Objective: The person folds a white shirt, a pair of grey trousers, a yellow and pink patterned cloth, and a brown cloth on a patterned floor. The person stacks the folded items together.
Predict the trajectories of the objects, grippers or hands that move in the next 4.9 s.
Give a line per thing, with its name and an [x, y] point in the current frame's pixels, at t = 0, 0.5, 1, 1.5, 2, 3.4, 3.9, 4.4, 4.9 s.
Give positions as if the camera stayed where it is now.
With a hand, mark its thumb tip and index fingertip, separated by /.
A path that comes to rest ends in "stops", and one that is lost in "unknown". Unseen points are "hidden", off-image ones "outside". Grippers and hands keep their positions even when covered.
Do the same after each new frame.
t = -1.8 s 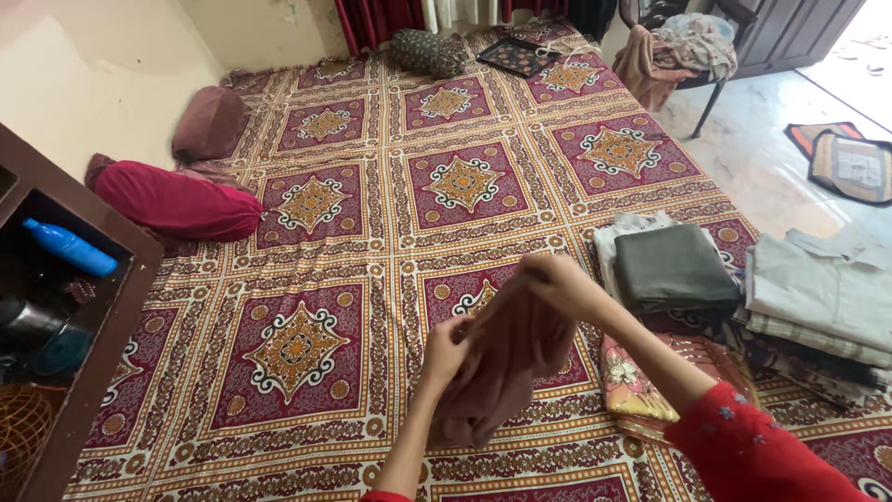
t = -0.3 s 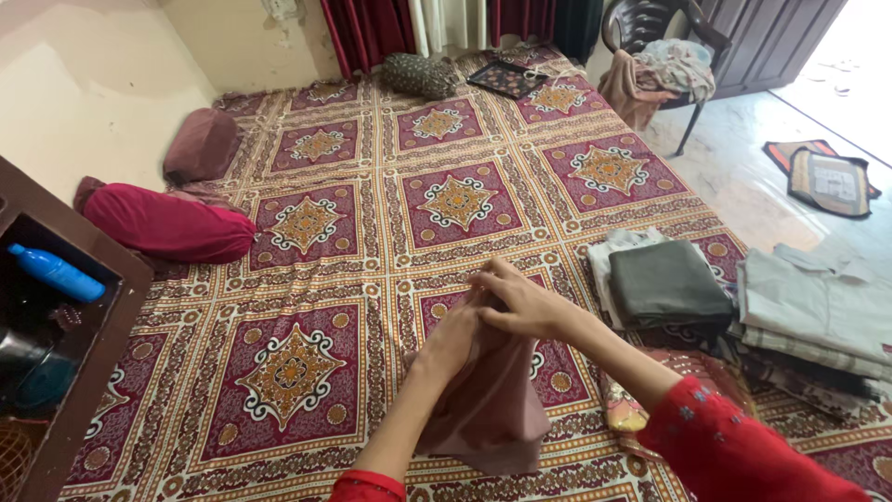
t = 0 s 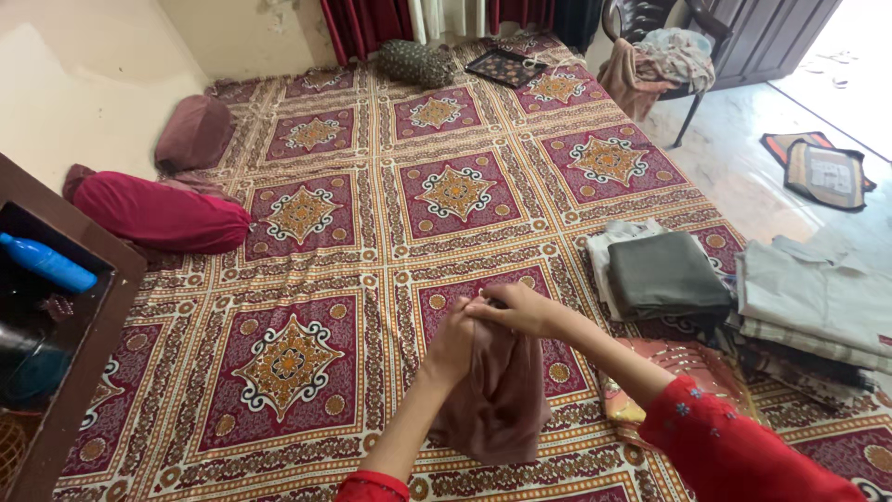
brown cloth: [498, 388] [513, 365] [522, 351] [536, 353] [528, 399] [484, 369] [474, 333] [470, 311] [466, 332]
left hand: [475, 332]/[484, 329] [520, 391]/[522, 367] [491, 399]/[475, 356] [451, 356]/[443, 350] [430, 452]/[417, 445] [407, 488]/[412, 472] [382, 393]/[391, 390] [383, 320]/[397, 291] [414, 399]/[376, 404]
right hand: [474, 311]/[486, 311] [509, 269]/[522, 292] [566, 213]/[556, 243] [623, 219]/[616, 239] [634, 382]/[618, 373] [596, 445]/[592, 448] [563, 349]/[556, 344] [537, 287]/[541, 261] [546, 349]/[586, 339]

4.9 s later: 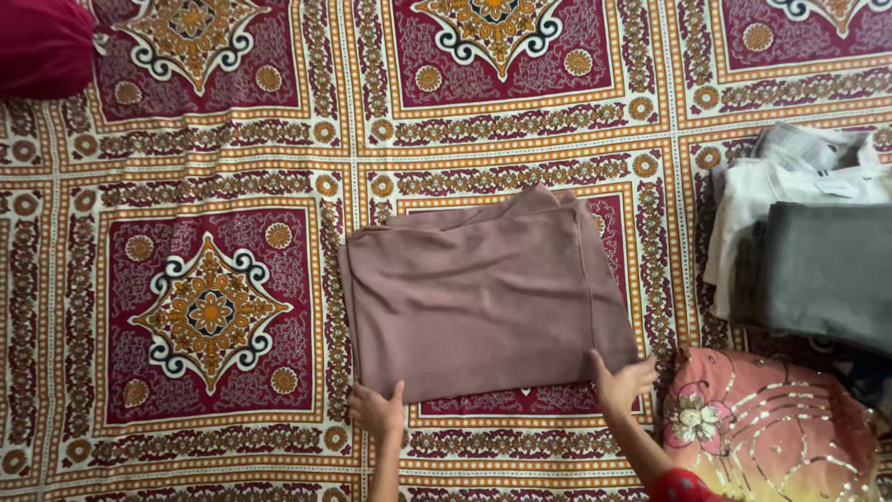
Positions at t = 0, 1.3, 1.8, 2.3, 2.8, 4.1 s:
brown cloth: [481, 300] [564, 295] [556, 303] [548, 311] [580, 416] outside
left hand: [402, 384]/[352, 387] [533, 361]/[496, 350] [510, 357]/[499, 351] [518, 330]/[509, 322] [501, 417]/[499, 398] outside
right hand: [591, 352]/[652, 352] [650, 366]/[637, 367] [627, 339]/[672, 320] [593, 325]/[587, 324] [660, 437]/[642, 408] outside

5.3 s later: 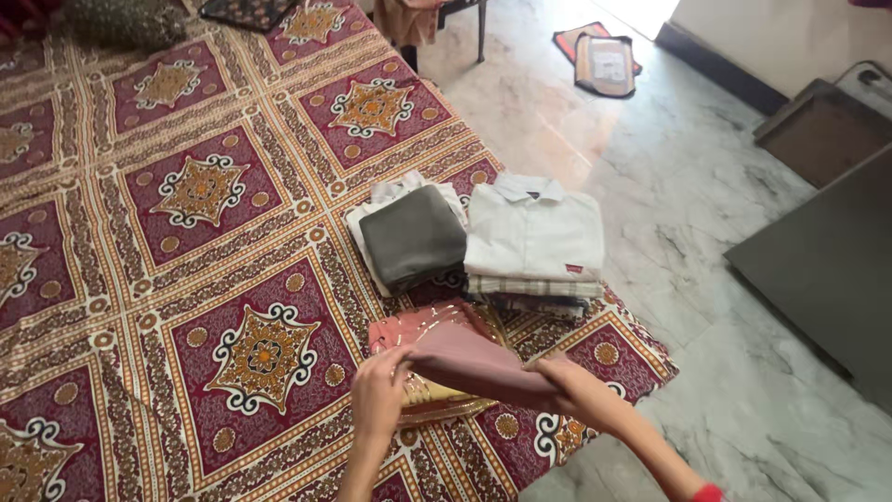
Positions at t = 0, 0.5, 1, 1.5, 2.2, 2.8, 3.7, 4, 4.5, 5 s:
brown cloth: [474, 367] [412, 396] [322, 381] stops
folded white and checked shirts: [534, 237] [534, 237] [534, 237] [534, 237] [555, 246] [476, 287] [291, 493] outside [192, 497] [192, 497]
left hand: [409, 364]/[412, 350] [315, 388]/[318, 380] [296, 429]/[275, 421] [463, 330]/[457, 322] [517, 277]/[509, 269] [480, 246]/[477, 235] outside outside [243, 435]/[252, 417] [348, 326]/[355, 319]
right hand: [546, 396]/[530, 372] [461, 353]/[443, 342] [374, 306]/[375, 278] [535, 258]/[516, 238] [553, 264]/[540, 231] [521, 325]/[496, 289] [280, 444]/[280, 409] [248, 450]/[261, 408] [411, 355]/[419, 322] [418, 289]/[406, 242]

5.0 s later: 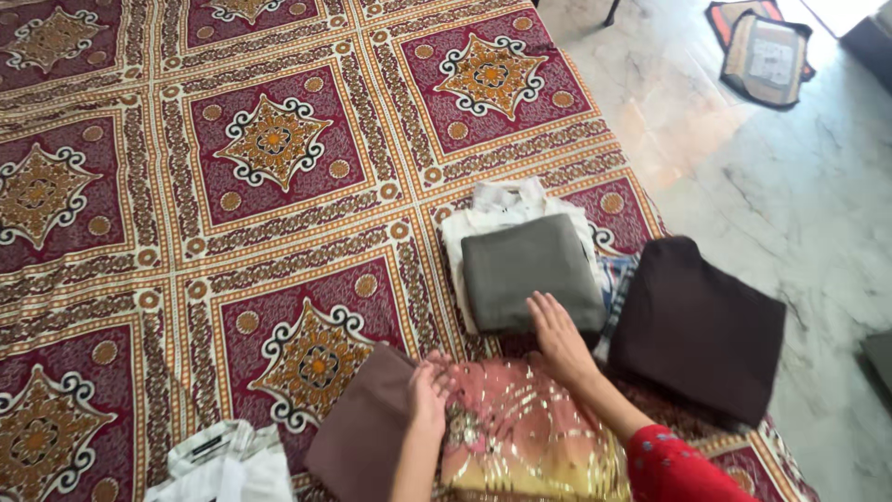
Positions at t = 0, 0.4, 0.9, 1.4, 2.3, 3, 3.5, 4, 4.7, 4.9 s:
folded grey trousers with white garment: [530, 273] [530, 273] [534, 238] [532, 217] [412, 210] [399, 273] stops
white shirt with pale stripes: [507, 194] [507, 194] [507, 194] [507, 194] [507, 194] [547, 290] [416, 404] [234, 500] stops
left hand: [429, 365]/[436, 354] [465, 338]/[457, 337] [493, 275]/[488, 271] [498, 275]/[485, 280] [508, 300]/[507, 292] [555, 306]/[544, 284] [363, 456]/[385, 419] outside [435, 439]/[441, 426] [505, 427]/[518, 422]
right hand: [533, 357]/[531, 297] [526, 299]/[508, 269] [550, 272]/[543, 231] [561, 236]/[577, 219] [444, 246]/[450, 192] [588, 319]/[584, 286] outside outside [580, 464]/[581, 406] [658, 417]/[677, 377]

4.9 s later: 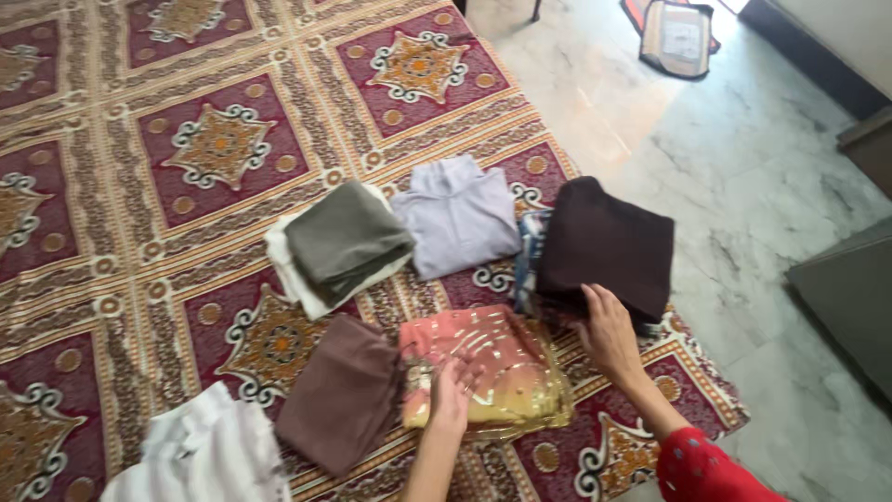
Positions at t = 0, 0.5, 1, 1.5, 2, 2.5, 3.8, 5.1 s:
dark maroon folded clothes bundle: [606, 251] [606, 251] [624, 236] [626, 234] [618, 237] [614, 236] [617, 176] [481, 205]
blue striped shirt: [527, 258] [527, 258] [527, 258] [527, 258] [527, 258] [527, 258] [547, 302] [308, 407]
left hand: [454, 358]/[466, 354] [533, 319]/[530, 312] [573, 299]/[547, 297] [583, 306]/[566, 292] [567, 303]/[560, 294] [570, 303]/[570, 293] [538, 314]/[532, 302] [265, 478]/[257, 463]
right hand: [577, 322]/[587, 282] [615, 285]/[609, 247] [633, 280]/[638, 242] [640, 256]/[652, 224] [613, 287]/[641, 228] [604, 289]/[609, 230] [630, 175]/[649, 109] [343, 365]/[336, 364]

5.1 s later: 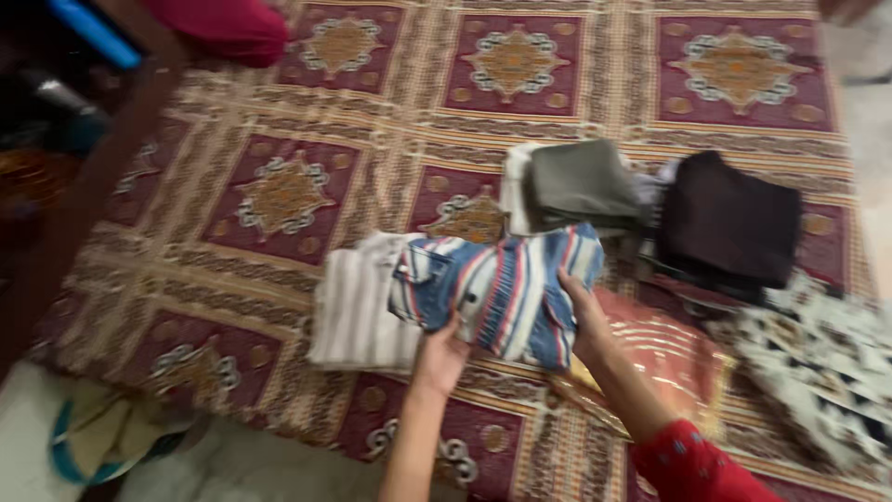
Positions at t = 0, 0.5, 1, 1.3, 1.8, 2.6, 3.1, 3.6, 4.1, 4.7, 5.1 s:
blue striped shirt: [495, 293] [379, 292] stops
white shirt with black geometric pattern: [815, 370] [815, 370] [815, 370] [815, 370] [822, 360] outside [733, 371] [418, 290] [386, 293] [364, 287] [364, 287]
left hand: [457, 314]/[456, 301] [345, 347]/[346, 350] [463, 307]/[449, 296] [618, 331]/[617, 320] [731, 381]/[734, 377] [704, 345]/[711, 365] [627, 360]/[612, 360] [337, 297]/[336, 292] [336, 318]/[317, 311] [557, 306]/[543, 281] [576, 361]/[577, 361]
right hand: [562, 269]/[549, 268] [439, 305]/[470, 297] [575, 341]/[603, 330] [741, 396]/[769, 399] [851, 437]/[857, 438] outside [805, 401]/[788, 382] [493, 322]/[498, 306] [516, 352]/[529, 341] [673, 422]/[687, 412] [732, 435]/[741, 427]

